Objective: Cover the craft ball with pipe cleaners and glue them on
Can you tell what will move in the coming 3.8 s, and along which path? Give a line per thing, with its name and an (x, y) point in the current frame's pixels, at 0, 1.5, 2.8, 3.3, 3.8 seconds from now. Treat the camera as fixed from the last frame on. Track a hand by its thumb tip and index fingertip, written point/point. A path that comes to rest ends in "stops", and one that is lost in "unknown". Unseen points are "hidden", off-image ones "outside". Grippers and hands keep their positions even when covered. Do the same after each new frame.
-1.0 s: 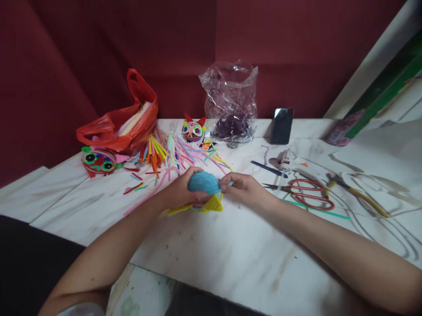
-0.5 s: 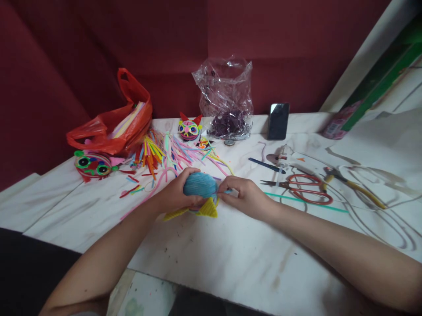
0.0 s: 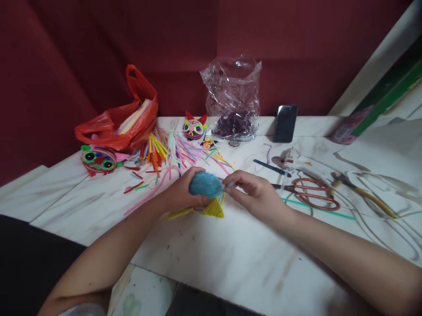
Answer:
blue pipe-cleaner craft ball with yellow ears: (206, 190) (204, 191) (205, 191) (203, 185) (201, 179)
light blue pipe cleaner: (227, 185) (223, 191) (218, 180) (215, 171) (213, 165)
right hand: (225, 189)/(223, 187) (216, 195)/(220, 197) (228, 183)/(219, 168) (288, 145)/(283, 146) (301, 169)/(301, 163)

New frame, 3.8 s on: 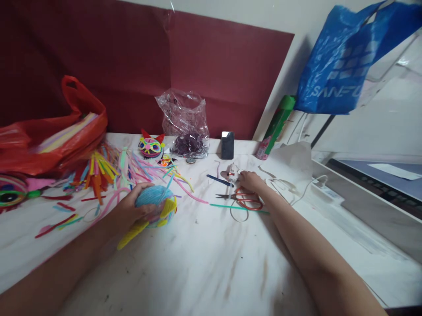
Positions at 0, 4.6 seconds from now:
blue pipe-cleaner craft ball with yellow ears: (155, 203) (168, 213)
white hot glue gun: (233, 175) (218, 203)
light blue pipe cleaner: (168, 186) (188, 201)
left hand: (158, 207)/(155, 189) (168, 215)/(178, 199)
right hand: (240, 183)/(240, 178) (222, 212)/(221, 209)

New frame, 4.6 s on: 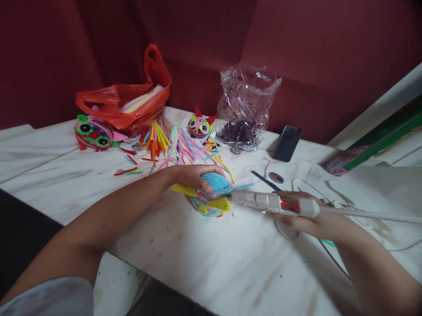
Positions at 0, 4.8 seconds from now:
white hot glue gun: (280, 204) (291, 205)
right hand: (276, 214)/(271, 211) (291, 218)/(291, 219)

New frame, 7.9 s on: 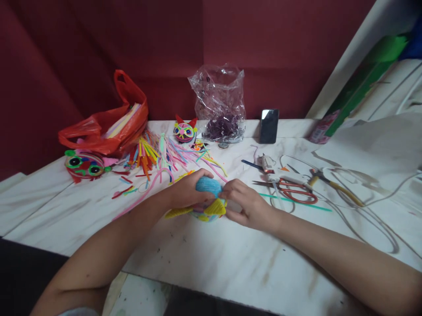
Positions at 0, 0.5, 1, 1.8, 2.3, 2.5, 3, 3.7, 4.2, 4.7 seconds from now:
blue pipe-cleaner craft ball with yellow ears: (208, 195) (209, 186) (210, 181) (207, 185) stops
left hand: (213, 196)/(212, 181) (213, 187)/(206, 170) (208, 177)/(202, 166) (212, 182)/(202, 170) (215, 187)/(206, 171) (215, 186)/(205, 171) (212, 185)/(205, 171) (214, 181)/(204, 170) stops
right hand: (222, 210)/(218, 201) (222, 197)/(218, 184) (222, 190)/(220, 175) (222, 193)/(217, 175) (216, 177)/(219, 182) (217, 194)/(217, 198) (220, 200)/(221, 201) (220, 202)/(218, 198) (221, 201)/(217, 197) (218, 201)/(217, 207)

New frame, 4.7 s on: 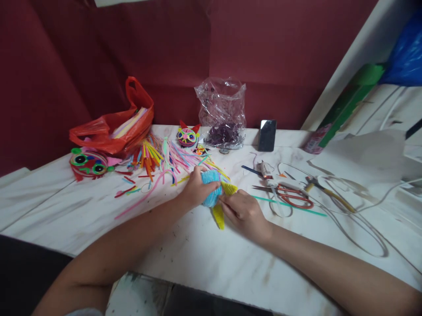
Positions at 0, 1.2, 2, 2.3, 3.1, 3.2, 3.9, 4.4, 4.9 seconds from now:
blue pipe-cleaner craft ball with yellow ears: (213, 189) (214, 187) (216, 183) (216, 183) (219, 184) (218, 184) (214, 179) (214, 179) (210, 179)
left hand: (216, 183)/(207, 172) (215, 181)/(212, 172) (203, 169)/(205, 171) (219, 186)/(217, 173) (217, 185)/(217, 185) (216, 183)/(215, 186) (210, 182)/(211, 183) (209, 182)/(210, 182) (210, 183)/(209, 174)
right hand: (222, 201)/(221, 207) (239, 188)/(234, 170) (229, 196)/(224, 181) (226, 197)/(224, 180) (234, 192)/(222, 183) (233, 192)/(222, 183) (228, 194)/(219, 178) (228, 174)/(223, 169) (214, 186)/(208, 164)

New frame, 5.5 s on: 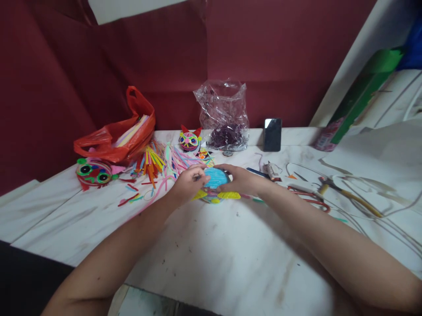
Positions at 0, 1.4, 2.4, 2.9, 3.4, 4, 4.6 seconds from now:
left hand: (209, 179)/(205, 183) (209, 187)/(205, 181) (211, 186)/(210, 170) (209, 187)/(213, 171) (203, 177)/(208, 169) (185, 169)/(204, 172) (209, 184)/(201, 170)
right hand: (217, 190)/(213, 168) (217, 190)/(214, 170) (225, 183)/(213, 173) (225, 180)/(215, 173) (224, 187)/(218, 176) (229, 184)/(226, 174) (219, 181)/(219, 165)

